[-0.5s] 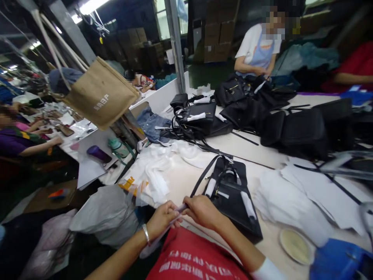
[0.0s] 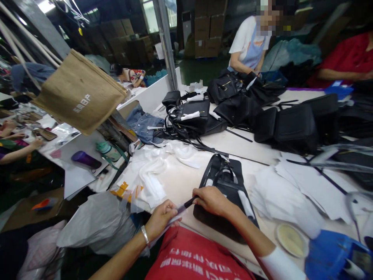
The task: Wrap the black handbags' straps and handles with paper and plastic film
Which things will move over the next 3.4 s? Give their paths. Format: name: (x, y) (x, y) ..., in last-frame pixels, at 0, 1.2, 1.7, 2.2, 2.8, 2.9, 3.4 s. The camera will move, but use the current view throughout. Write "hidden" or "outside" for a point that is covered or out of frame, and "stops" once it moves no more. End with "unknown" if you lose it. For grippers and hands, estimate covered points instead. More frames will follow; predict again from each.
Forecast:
black handbag with long strap: (225, 194) hidden hidden (235, 189) (225, 193) (224, 195) (214, 196)
clear plastic film sleeve: (169, 222) hidden hidden (189, 202) (169, 230) (167, 231) (162, 229)

